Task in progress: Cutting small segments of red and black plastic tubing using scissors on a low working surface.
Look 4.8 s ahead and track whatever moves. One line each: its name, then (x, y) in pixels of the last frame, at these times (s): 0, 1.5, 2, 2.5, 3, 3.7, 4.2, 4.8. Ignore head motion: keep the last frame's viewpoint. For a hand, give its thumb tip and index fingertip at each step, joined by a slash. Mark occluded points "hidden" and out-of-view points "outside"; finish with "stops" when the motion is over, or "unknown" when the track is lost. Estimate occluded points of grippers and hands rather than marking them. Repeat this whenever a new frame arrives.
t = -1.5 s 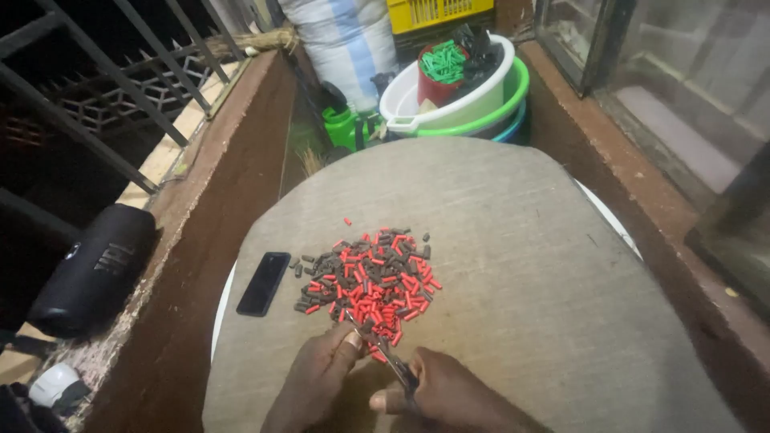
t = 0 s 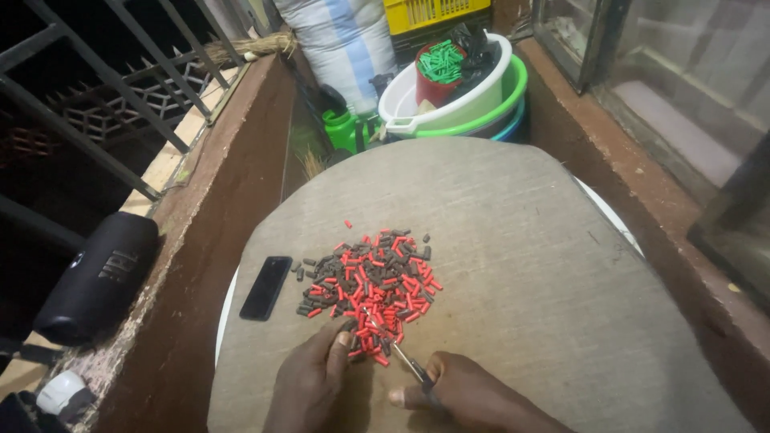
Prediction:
black-handled scissors: (407, 360) (389, 353) (390, 353) (393, 359) (394, 364) (409, 359) (390, 354) (380, 357)
long black plastic tubing: (349, 326) (369, 324) (373, 322) (372, 325) (365, 327) (354, 329) (341, 322) (359, 324)
left hand: (344, 338)/(349, 320) (360, 336)/(355, 357) (363, 330)/(360, 356) (362, 332)/(374, 355) (359, 366)/(348, 369) (346, 342)/(357, 334) (334, 337)/(338, 342) (348, 340)/(348, 348)
right hand: (388, 398)/(440, 389) (372, 396)/(411, 385) (397, 395)/(415, 395) (408, 401)/(422, 402) (397, 406)/(418, 399) (398, 400)/(427, 402) (374, 394)/(421, 383) (359, 403)/(348, 383)

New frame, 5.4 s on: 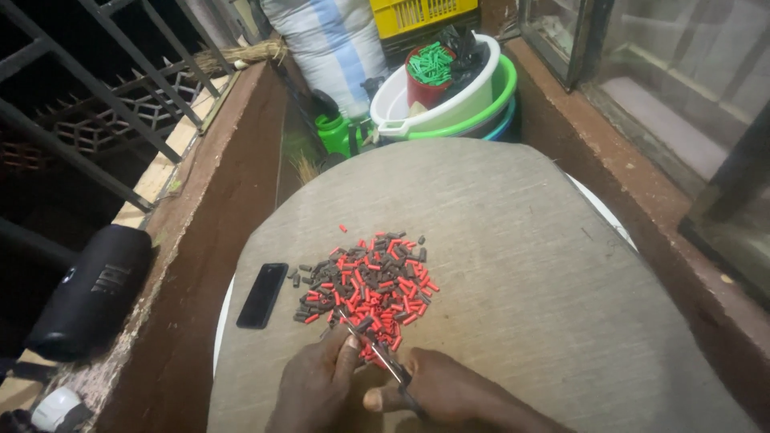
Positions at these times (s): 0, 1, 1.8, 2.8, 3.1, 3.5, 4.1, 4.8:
black-handled scissors: (384, 357) (389, 358) (401, 373) (381, 372) (385, 368) (391, 372) (388, 364) (383, 368)
left hand: (353, 341)/(351, 353) (359, 335)/(360, 363) (344, 341)/(357, 321) (347, 354)/(353, 361) (350, 351)/(358, 363) (353, 349)/(372, 359) (355, 342)/(351, 362) (352, 350)/(346, 369)
right hand: (364, 402)/(386, 397) (371, 397)/(411, 401) (413, 421)/(405, 402) (375, 427)/(408, 408) (373, 419)/(404, 393) (376, 421)/(416, 406) (394, 400)/(412, 402) (376, 412)/(407, 405)

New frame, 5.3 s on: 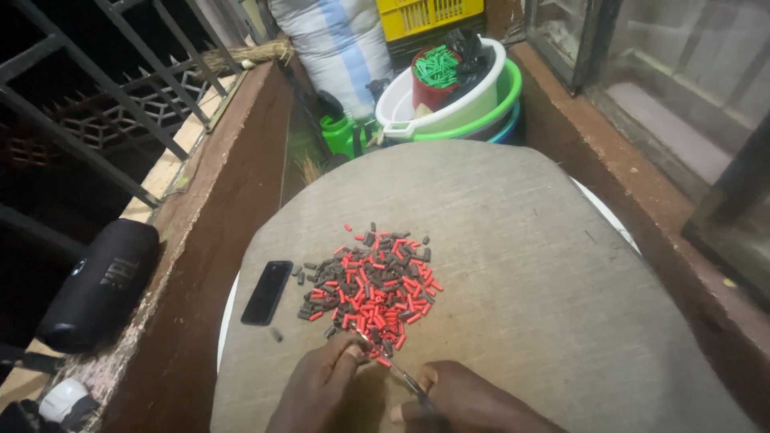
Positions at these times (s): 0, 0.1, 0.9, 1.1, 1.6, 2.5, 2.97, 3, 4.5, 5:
black-handled scissors: (405, 378) (412, 373) (419, 365) (419, 364) (421, 371) (390, 365) (392, 356) (393, 356) (417, 373) (410, 363)
long black plastic tubing: (362, 345) (356, 346) outside (253, 428) (318, 354) outside (257, 416) (257, 416) (258, 409) (257, 416)
left hand: (354, 349)/(361, 363) (350, 358)/(363, 344) (300, 350)/(302, 354) (313, 344)/(314, 328) (308, 371)/(319, 373) (358, 353)/(356, 348) (363, 343)/(360, 352) (364, 342)/(361, 352) (354, 353)/(378, 343) (352, 354)/(367, 347)
right hand: (398, 416)/(434, 406) (408, 419)/(433, 402) (423, 414)/(420, 403) (422, 415)/(420, 397) (432, 403)/(419, 396) (392, 416)/(430, 388) (380, 405)/(427, 376) (379, 403)/(426, 375) (409, 411)/(435, 401) (395, 408)/(427, 395)

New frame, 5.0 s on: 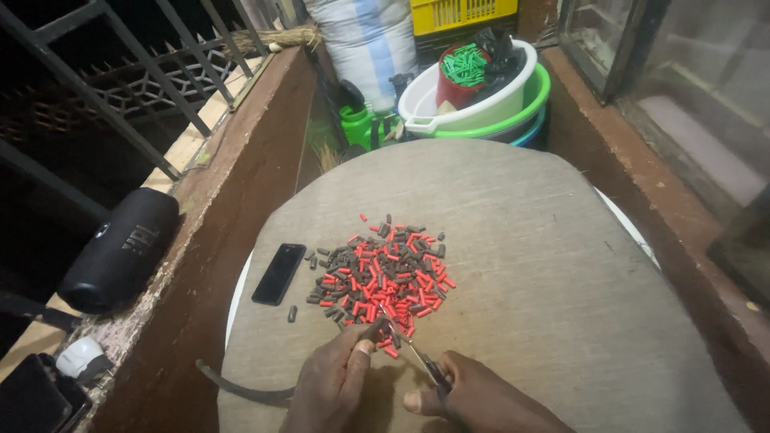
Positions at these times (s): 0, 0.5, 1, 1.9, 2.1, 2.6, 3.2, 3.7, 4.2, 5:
black-handled scissors: (422, 358) (409, 358) (412, 359) (415, 358) (417, 361) (420, 363) (456, 371) (437, 362) (414, 369) (413, 361)
long black plastic tubing: (267, 396) (267, 388) (275, 383) (277, 380) (276, 383) (279, 383) (273, 377) (274, 397) (272, 402) (277, 393)
left hand: (364, 344)/(378, 338) (367, 337)/(364, 355) (375, 332)/(375, 353) (379, 331)/(393, 351) (381, 329)/(376, 357) (388, 334)/(393, 362) (377, 341)/(384, 317) (367, 345)/(377, 341) (373, 349)/(386, 347) (376, 340)/(392, 338)
right hand: (405, 401)/(437, 391) (392, 402)/(416, 380) (394, 401)/(434, 395) (406, 400)/(445, 391) (395, 400)/(437, 393) (428, 408)/(456, 403) (445, 409)/(469, 408) (418, 411)/(464, 395) (395, 413)/(422, 386) (404, 397)/(430, 394)

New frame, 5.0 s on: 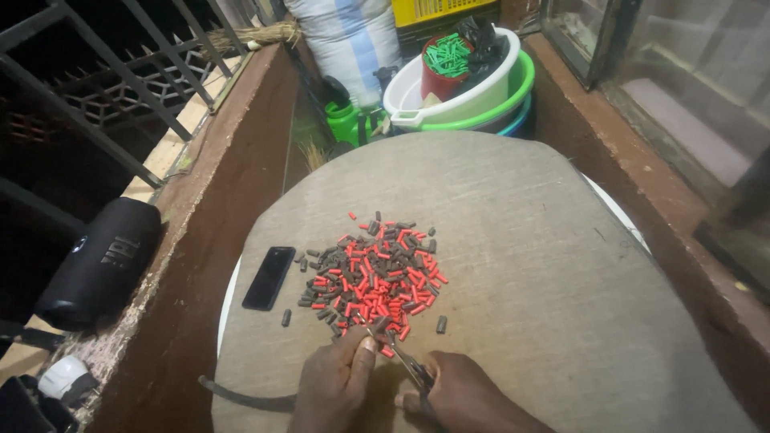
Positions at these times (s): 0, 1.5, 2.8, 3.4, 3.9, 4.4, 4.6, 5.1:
black-handled scissors: (408, 362) (410, 365) (410, 372) (413, 371) (403, 363) (416, 382) (424, 375) (419, 370)
long black plastic tubing: (269, 403) (270, 400) (269, 410) (276, 397) (275, 396) (271, 389) (270, 382) (262, 404)
left hand: (369, 342)/(386, 338) (375, 340)/(378, 361) (366, 354)/(384, 354) (375, 344)/(371, 365) (368, 336)/(366, 356) (359, 343)/(369, 346) (361, 341)/(376, 323) (352, 348)/(362, 353)
right hand: (401, 399)/(427, 394) (414, 404)/(439, 401) (391, 425)/(411, 391) (399, 411)/(427, 402) (391, 398)/(424, 395) (405, 422)/(451, 409) (409, 423)/(445, 414) (397, 418)/(425, 400)

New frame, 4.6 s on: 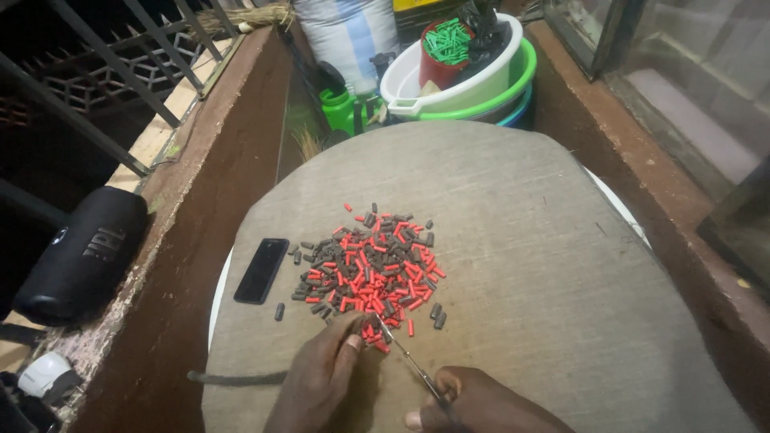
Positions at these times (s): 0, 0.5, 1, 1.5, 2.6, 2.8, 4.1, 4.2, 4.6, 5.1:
black-handled scissors: (421, 373) (416, 368) (395, 372) (400, 361) (423, 361) (419, 365) (401, 362) stops
long black plastic tubing: (262, 380) (254, 404) (254, 412) (267, 398) (265, 385) (265, 394) stops
left hand: (356, 337)/(371, 318) (347, 345)/(357, 349) (355, 352)/(367, 354) (364, 342)/(363, 355) (354, 341)/(362, 314) (352, 344)/(365, 324) (363, 346)/(369, 356) (365, 341)/(379, 320) (368, 342)/(376, 345) (365, 347)/(376, 347)
right hand: (406, 422)/(443, 413) (394, 417)/(423, 397) (372, 425)/(411, 403) (402, 406)/(424, 396) (409, 415)/(437, 401) (403, 411)/(426, 399) (378, 422)/(408, 387) (384, 405)/(417, 391) (404, 403)/(428, 392) (379, 415)/(407, 382)

